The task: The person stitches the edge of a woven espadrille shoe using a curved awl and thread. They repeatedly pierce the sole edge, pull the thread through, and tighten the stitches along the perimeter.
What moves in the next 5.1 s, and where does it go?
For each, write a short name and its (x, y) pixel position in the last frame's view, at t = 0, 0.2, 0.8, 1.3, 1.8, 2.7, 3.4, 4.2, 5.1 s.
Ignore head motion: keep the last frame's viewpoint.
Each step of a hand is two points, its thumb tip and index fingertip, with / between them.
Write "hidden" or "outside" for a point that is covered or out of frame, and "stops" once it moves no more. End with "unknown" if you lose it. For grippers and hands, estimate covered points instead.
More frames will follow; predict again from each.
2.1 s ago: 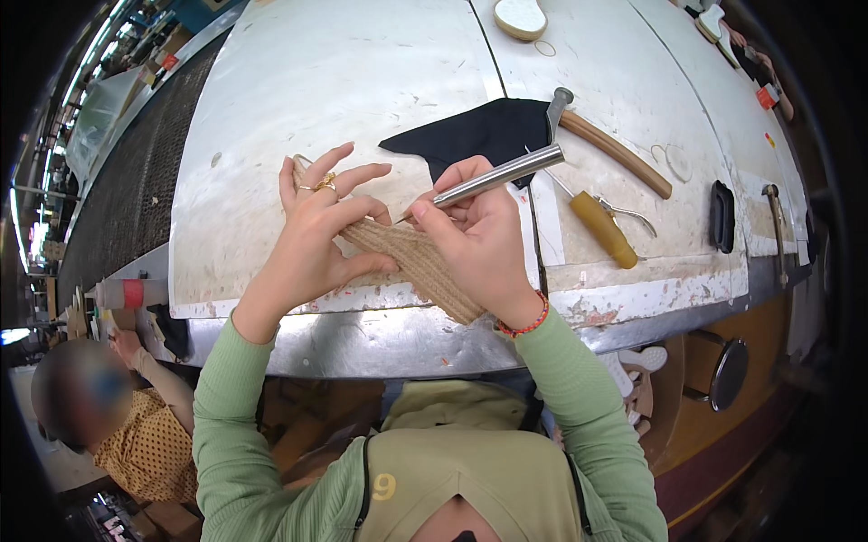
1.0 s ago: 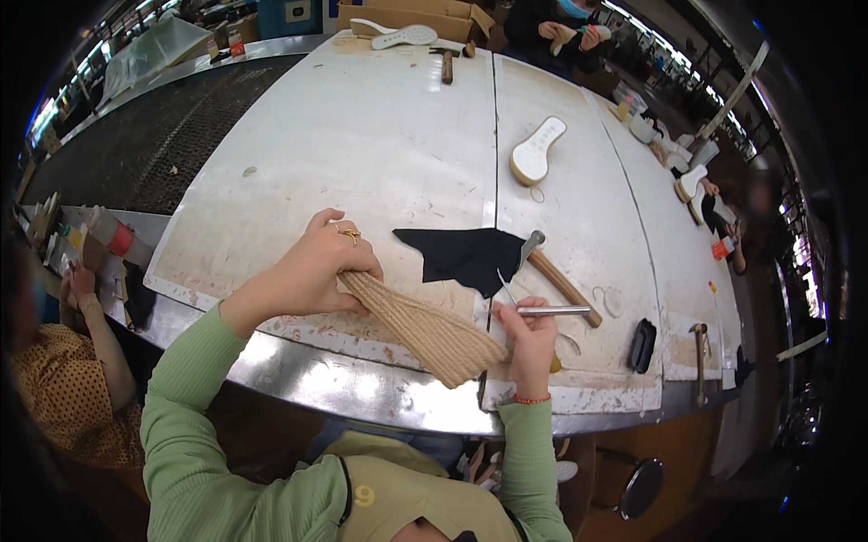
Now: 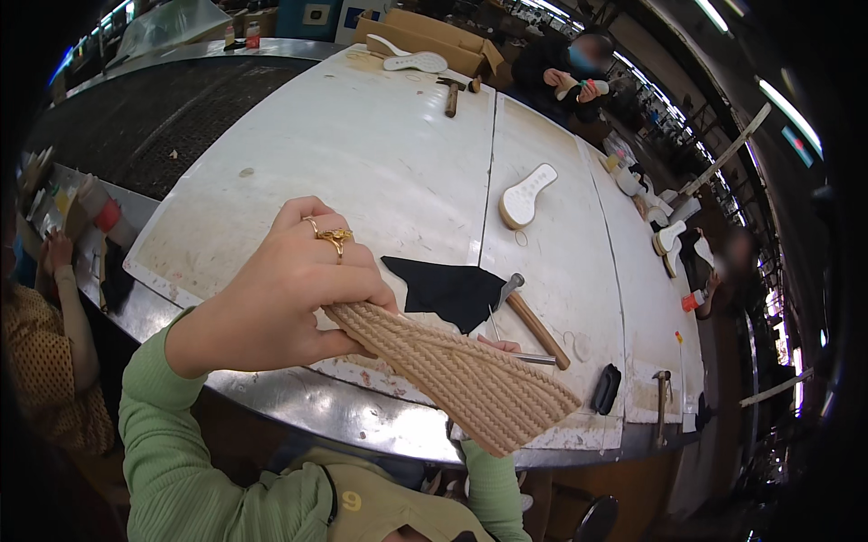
woven jute wedge sole: (448, 369) (444, 372) (473, 332) (376, 336) (388, 343) (410, 351) (414, 350) (420, 356) (364, 275)
silver pen-shaped needle tool: (532, 359) (525, 358) (478, 408) (489, 402) (496, 395) (513, 396) (551, 364) (530, 344) (530, 353)
curved awl with wooden handle: (512, 370) (512, 370) (512, 370) (512, 370) (512, 370) (512, 370) (512, 370) (506, 360) (393, 394)
left hand: (364, 343)/(380, 318) (364, 344)/(378, 322) (397, 365)/(399, 319) (352, 376)/(317, 224) (358, 373)/(338, 288) (363, 355)/(363, 334) (363, 345)/(366, 334) (456, 362)/(437, 321) (345, 228)/(381, 258)
right hand: (474, 349)/(487, 347) (477, 350)/(489, 349) (429, 373)/(453, 338) (453, 377)/(458, 351) (464, 372)/(467, 346) (508, 367)/(515, 358) (529, 384)/(536, 389) (496, 371)/(515, 355) (388, 418)/(390, 383)

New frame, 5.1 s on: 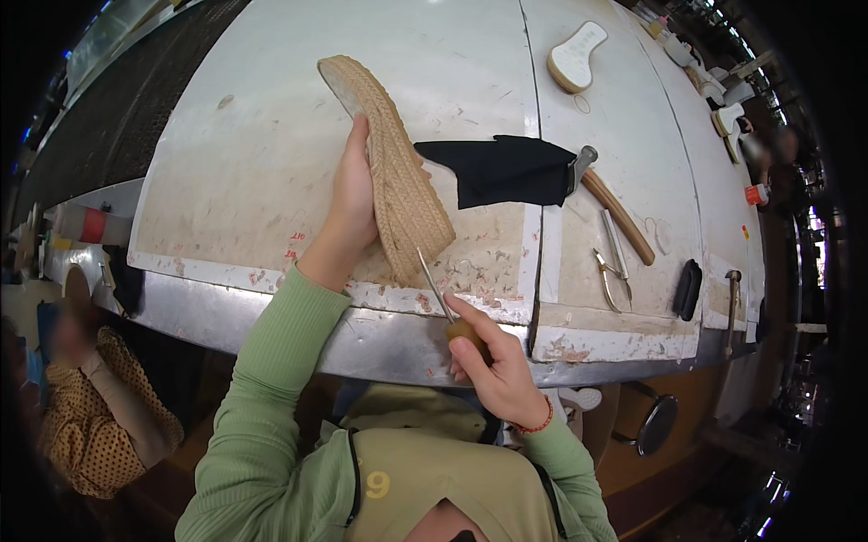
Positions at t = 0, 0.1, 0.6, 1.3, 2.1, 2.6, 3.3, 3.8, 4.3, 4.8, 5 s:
woven jute wedge sole: (393, 169) (390, 171) (389, 166) (376, 167) (380, 166) (376, 164) (373, 170) stops
curved awl with wooden handle: (458, 329) (447, 328) (445, 319) (443, 319) (438, 330) (437, 320) (453, 336) (437, 323) (439, 325) (444, 335) (445, 332)
left hand: (354, 117)/(410, 144) (353, 118)/(408, 144) (351, 113)/(409, 139) (331, 120)/(386, 135) (338, 123)/(391, 128) (331, 124)/(386, 136) (331, 122)/(382, 137) (328, 127)/(378, 134) stops
right hand: (454, 346)/(450, 300) (443, 344)/(438, 295) (440, 338)/(435, 289) (437, 342)/(435, 295) (431, 343)/(422, 293) (426, 339)/(421, 290) (436, 349)/(437, 297) (422, 338)/(417, 289) (432, 348)/(427, 301) stops

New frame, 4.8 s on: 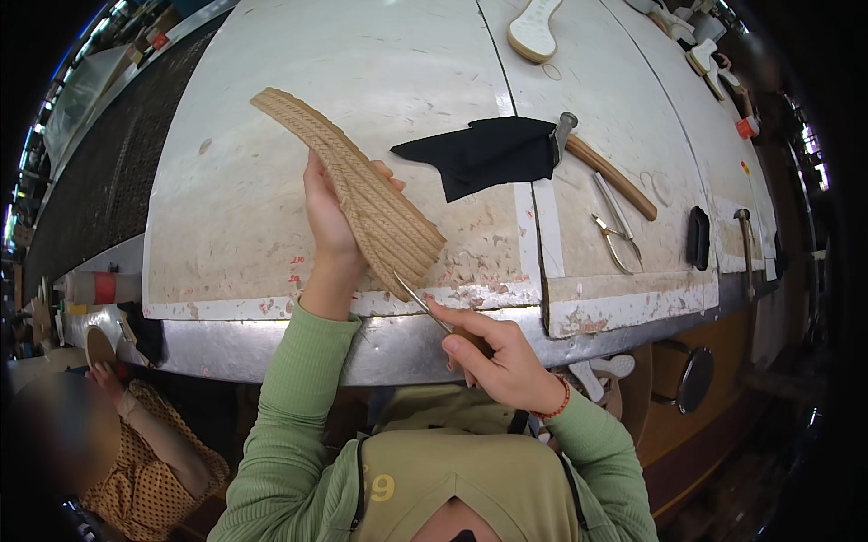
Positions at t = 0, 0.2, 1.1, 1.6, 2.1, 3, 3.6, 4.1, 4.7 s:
curved awl with wooden handle: (456, 333) (457, 330) (524, 191) (547, 188) stops
small metal nippers: (614, 240) (614, 240) (614, 240) (606, 231) (535, 250) (418, 322) (415, 304) (414, 293) (422, 322)
left hand: (312, 156)/(358, 146) (310, 155)/(359, 152) (310, 156)/(351, 154) (310, 156)/(352, 156) (311, 162)/(353, 148) (310, 165)/(354, 142) (300, 166)/(351, 156) (294, 169)/(346, 158) (303, 167)/(351, 154)
right hand: (445, 347)/(431, 308) (446, 347)/(432, 304) (542, 195)/(547, 179) (606, 240)/(610, 241) (569, 265)/(559, 285) (432, 296)/(416, 323) (417, 308)/(419, 326) (409, 313)/(418, 313) (435, 302)/(422, 330)

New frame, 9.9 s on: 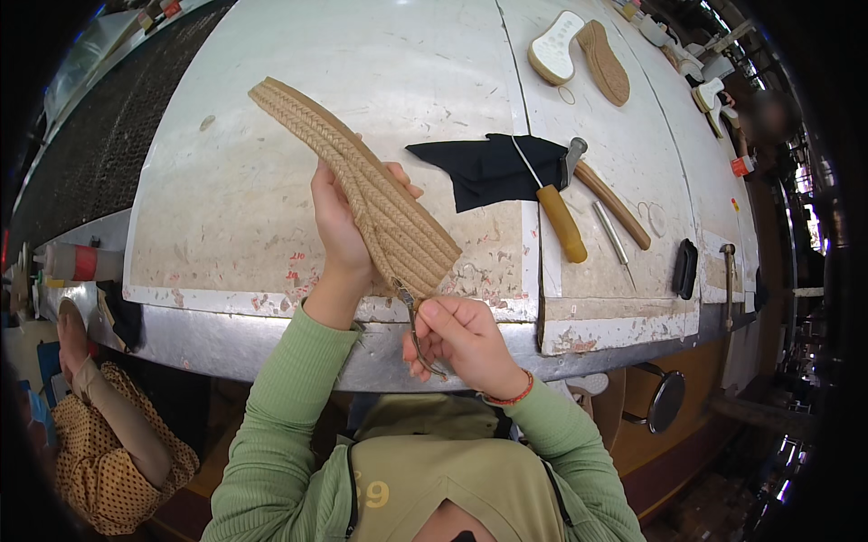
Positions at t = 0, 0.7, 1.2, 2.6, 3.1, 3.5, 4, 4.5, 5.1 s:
curved awl with wooden handle: (555, 210) (555, 210) (555, 210) (452, 322) (447, 322) (453, 323) (446, 321) stops
small metal nippers: (416, 325) (418, 334) (598, 258) (606, 255) stops
left hand: (318, 161)/(368, 139) (316, 158)/(370, 146) (325, 151)/(382, 160) (320, 154)/(366, 148) (312, 160)/(359, 149) (317, 158)/(365, 143) (312, 161)/(362, 147) (312, 162)/(362, 146) (306, 164)/(358, 166)
right hand: (428, 304)/(418, 337) (425, 313)/(422, 347) (586, 262)/(592, 265) (448, 335)/(430, 292) (437, 342)/(428, 291) (444, 338)/(432, 291) (437, 340)/(426, 291) (437, 345)/(426, 297) (426, 353)/(414, 303)

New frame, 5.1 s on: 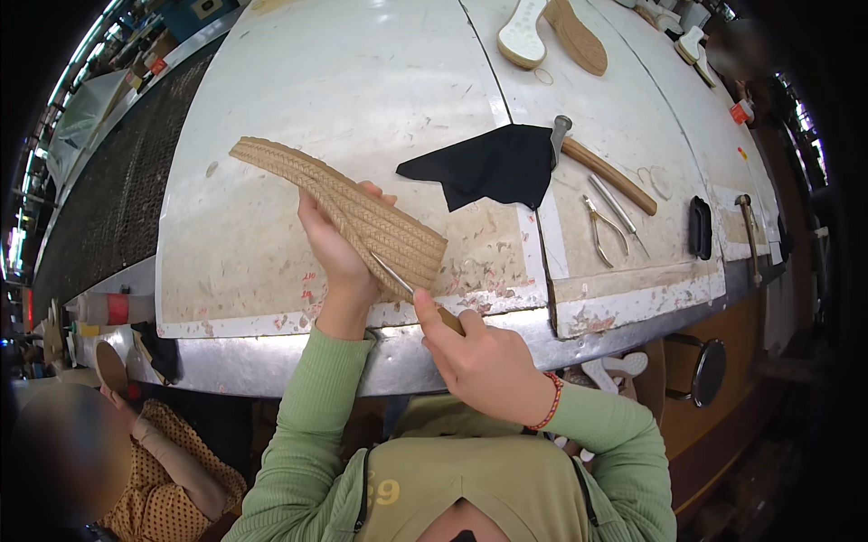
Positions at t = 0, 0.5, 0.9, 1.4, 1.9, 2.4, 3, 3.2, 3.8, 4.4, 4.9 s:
curved awl with wooden handle: (443, 316) (458, 312) (444, 310) (435, 316) (477, 327) (456, 333) (467, 322) (473, 327) (445, 314) (431, 322) (441, 322)
left hand: (299, 189)/(347, 182) (303, 183)/(343, 172) (302, 185)/(343, 170) (299, 190)/(341, 172) (303, 180)/(347, 169) (306, 182)/(347, 171) (303, 186)/(349, 173) (307, 185)/(350, 170) (324, 186)/(365, 171) stops
right hand: (438, 346)/(417, 299) (450, 336)/(435, 283) (439, 331)/(419, 281) (427, 341)/(410, 282) (473, 348)/(453, 292) (451, 352)/(435, 303) (460, 354)/(439, 305) (468, 356)/(450, 307) (441, 331)/(424, 286) (425, 339)/(415, 283) (436, 341)/(423, 289)

